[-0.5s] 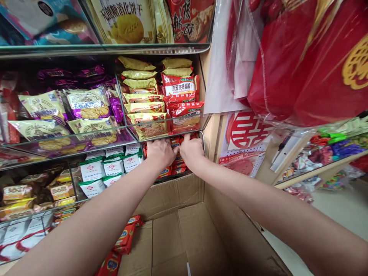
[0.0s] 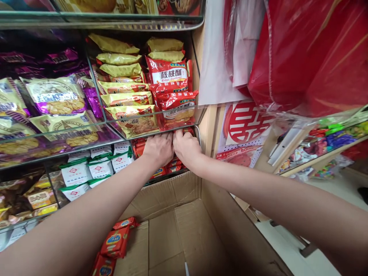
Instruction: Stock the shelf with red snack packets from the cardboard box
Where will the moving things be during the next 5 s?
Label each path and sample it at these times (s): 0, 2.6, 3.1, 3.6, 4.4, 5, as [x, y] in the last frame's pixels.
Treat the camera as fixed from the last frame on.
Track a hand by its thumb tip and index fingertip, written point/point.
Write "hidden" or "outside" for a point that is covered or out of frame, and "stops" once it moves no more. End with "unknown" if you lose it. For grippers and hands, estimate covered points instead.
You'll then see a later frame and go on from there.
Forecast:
red snack packet with blue logo: [103, 268] hidden hidden outside [135, 207] [139, 209]
left hand: [173, 143]/[172, 135] outside/[117, 273] outside outside [107, 203]/[127, 198] [128, 214]/[130, 194]
right hand: [181, 139]/[179, 135] [172, 148]/[164, 139] [151, 153]/[141, 144] [152, 171]/[149, 165] [137, 213]/[132, 205] [137, 202]/[143, 191]

